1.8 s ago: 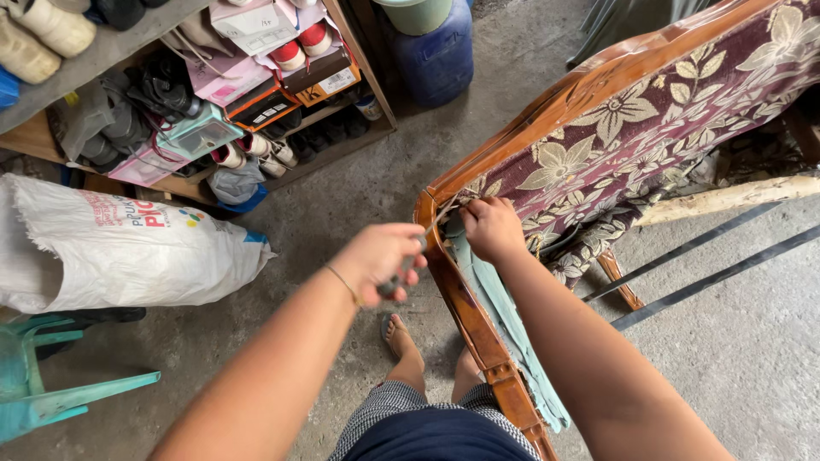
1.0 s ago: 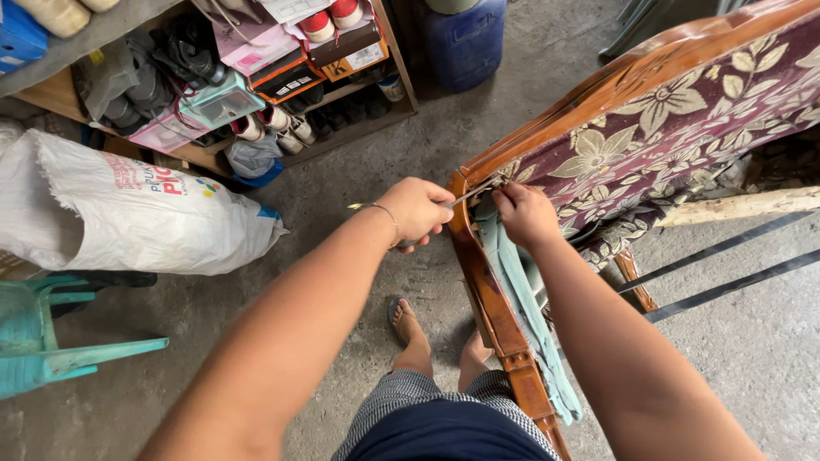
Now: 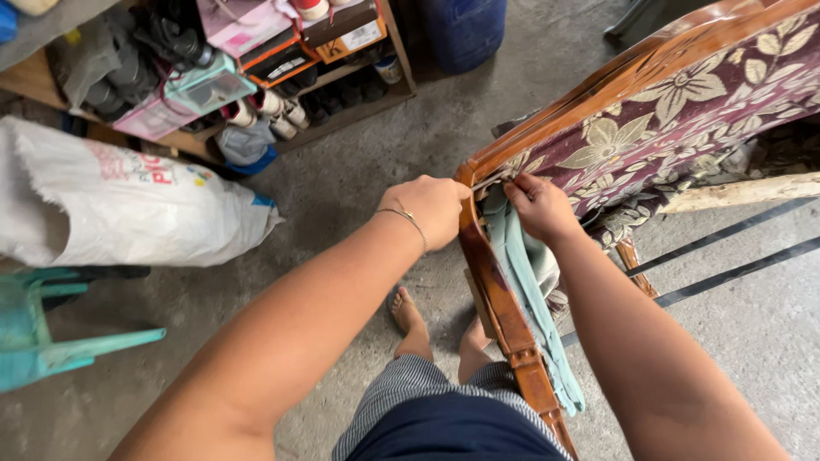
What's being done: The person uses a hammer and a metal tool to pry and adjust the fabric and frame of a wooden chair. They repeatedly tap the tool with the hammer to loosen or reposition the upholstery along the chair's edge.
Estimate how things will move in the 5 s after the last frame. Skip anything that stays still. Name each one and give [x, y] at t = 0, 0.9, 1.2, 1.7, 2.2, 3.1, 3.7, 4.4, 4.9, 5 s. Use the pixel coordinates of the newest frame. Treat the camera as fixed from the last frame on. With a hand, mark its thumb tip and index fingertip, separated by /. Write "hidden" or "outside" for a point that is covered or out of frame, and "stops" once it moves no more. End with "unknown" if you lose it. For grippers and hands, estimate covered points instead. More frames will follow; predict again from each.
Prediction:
screwdriver with dark gray handle: [471, 190] [446, 241] [454, 225] [462, 199] [450, 231] [452, 236] [455, 237] [465, 222] [461, 212] [464, 208]
left hand: [452, 206]/[465, 201] [445, 257]/[449, 230] [443, 257]/[444, 233] [448, 223]/[461, 200] [445, 246]/[449, 223] [451, 247]/[454, 225] [456, 249]/[456, 225] [460, 246]/[462, 222] [459, 224]/[467, 205] [454, 234]/[463, 211]
right hand: [508, 188]/[510, 185] [500, 194]/[502, 191] [496, 195]/[499, 197] [502, 187]/[504, 184] [502, 190]/[506, 191] [471, 215]/[496, 182] stops

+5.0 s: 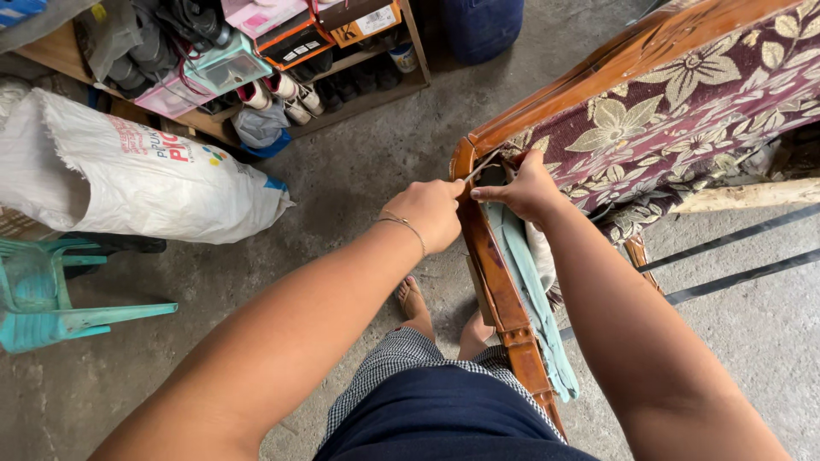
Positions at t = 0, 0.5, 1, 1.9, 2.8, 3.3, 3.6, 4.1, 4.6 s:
screwdriver with dark gray handle: [461, 183] [476, 162] [466, 194] [461, 199] [460, 197] [469, 193] [466, 173] [463, 196] [468, 192]
left hand: [450, 207]/[461, 187] [446, 186]/[446, 183] [462, 212]/[469, 193] [456, 220]/[461, 197] [450, 228]/[458, 195] [466, 217]/[470, 187] [446, 199]/[461, 172] [458, 226]/[462, 201] [456, 231]/[463, 195]
right hand: [473, 194]/[517, 160] [483, 192]/[524, 160] [471, 198]/[508, 166] [467, 200]/[504, 169] [469, 201]/[511, 168] [464, 202]/[498, 169] [492, 185]/[501, 167] [510, 169]/[519, 164] [490, 162]/[508, 166]

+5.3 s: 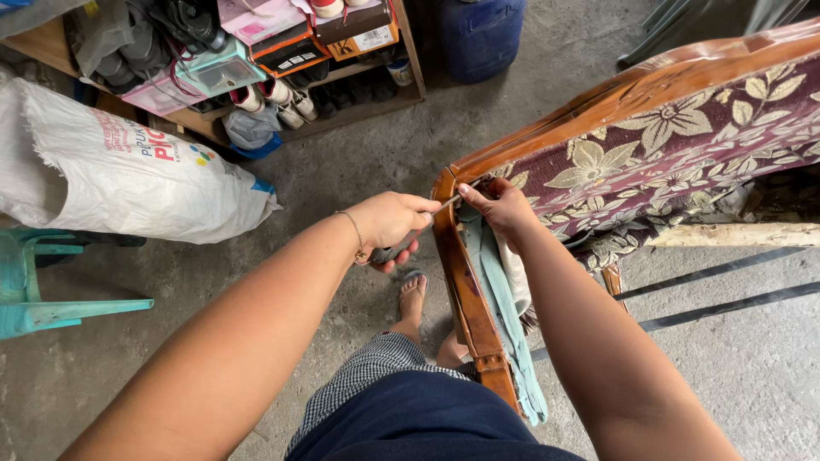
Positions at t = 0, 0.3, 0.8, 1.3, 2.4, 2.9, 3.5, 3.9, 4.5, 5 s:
screwdriver with dark gray handle: [423, 223] [429, 231] [453, 215] [418, 185] [453, 177] [444, 172] [468, 175] [474, 134] [462, 120] [389, 161]
left hand: [424, 219]/[441, 204] [430, 228]/[445, 213] [440, 240]/[453, 219] [438, 185]/[457, 177] [426, 190]/[426, 180] [430, 185]/[436, 174] [438, 191]/[436, 181] [501, 180]/[488, 157] [497, 169]/[470, 134] [421, 199]/[408, 189]
right hand: [462, 187]/[475, 191] [469, 187]/[484, 192] [465, 191]/[479, 187] [471, 176]/[489, 185] [465, 177]/[496, 185] [460, 173]/[494, 184] [473, 176]/[501, 183] [478, 195]/[498, 192] [477, 197]/[486, 198] [482, 204]/[493, 203]

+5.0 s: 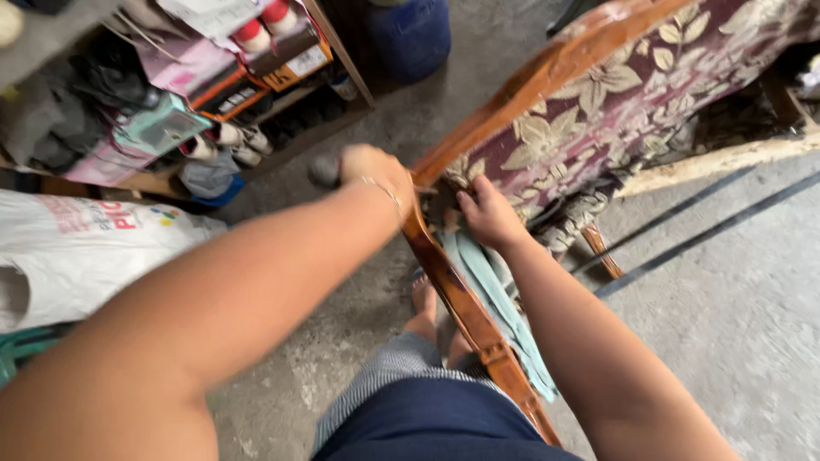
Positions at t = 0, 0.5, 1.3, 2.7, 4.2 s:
screwdriver with dark gray handle: [359, 174] [424, 207] [421, 239] [412, 216] [453, 181]
left hand: [398, 203]/[383, 197] [418, 234]/[413, 226] [431, 217]/[444, 190] [433, 194]/[436, 201] [429, 201]/[432, 184]
right hand: [459, 194]/[469, 191] [469, 185]/[481, 183] [472, 183]/[486, 174] [468, 187]/[471, 182] [470, 186]/[478, 173]

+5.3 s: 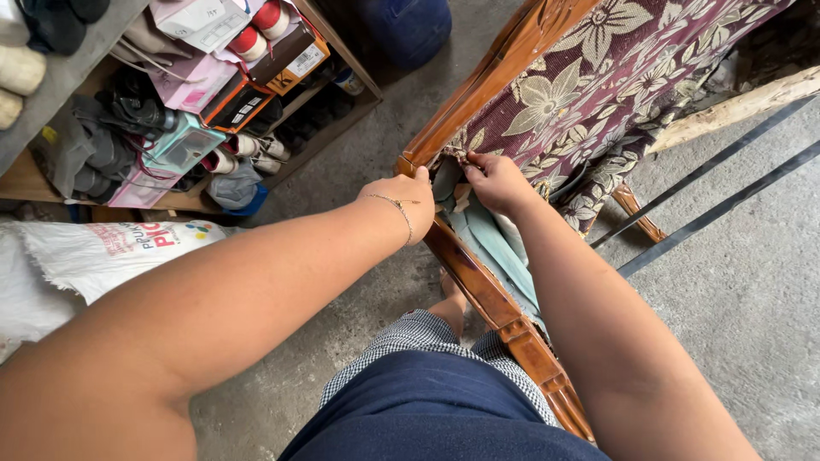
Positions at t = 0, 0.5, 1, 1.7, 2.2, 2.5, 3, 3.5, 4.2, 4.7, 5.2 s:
screwdriver with dark gray handle: [429, 168] [432, 155] [424, 157] [424, 162] [435, 156] [432, 161] [432, 140] [420, 173] [397, 180] [393, 209] [419, 183]
left hand: [408, 209]/[413, 172] [422, 177]/[414, 183] [401, 165]/[409, 161] [405, 177]/[408, 159] [416, 193]/[422, 158] [416, 197]/[425, 161] [411, 189]/[425, 145] [408, 202]/[418, 169] [403, 172]/[430, 155] [400, 215]/[410, 186] [428, 191]/[421, 201]

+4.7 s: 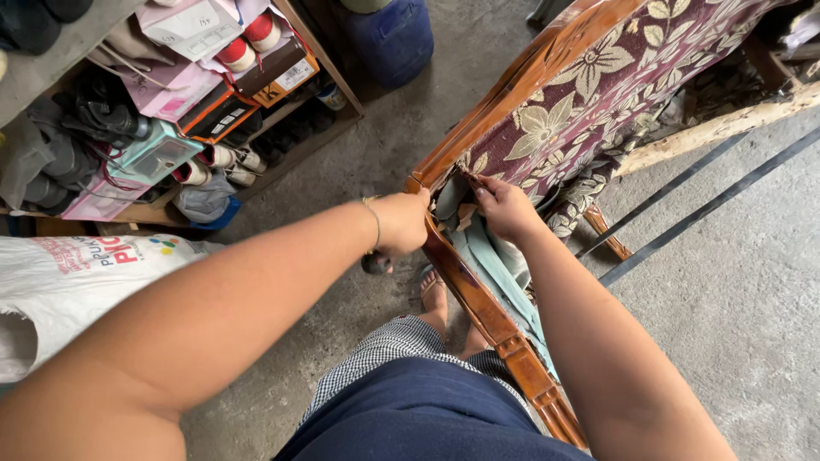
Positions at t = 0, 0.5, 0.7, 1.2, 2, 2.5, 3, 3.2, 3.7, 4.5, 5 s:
screwdriver with dark gray handle: [400, 230] [424, 204] [417, 188] [415, 171] [435, 210] [453, 210] [458, 191] [453, 190] [449, 203] [454, 168] [458, 157]
left hand: [409, 236]/[416, 207] [434, 212]/[426, 222] [438, 182]/[431, 195] [433, 181]/[440, 171] [416, 253]/[418, 228] [437, 253]/[443, 215] [451, 228]/[444, 218] [451, 224]/[442, 215] [441, 249]/[439, 210] [434, 191]/[442, 173] [427, 162]/[419, 164]
right hand: [480, 193]/[482, 181] [476, 190]/[480, 178] [478, 189]/[483, 180] [487, 183]/[493, 175] [493, 188]/[502, 166] [501, 173]/[507, 162] [492, 172]/[491, 162] [483, 172]/[486, 161] [480, 174]/[483, 161] stops

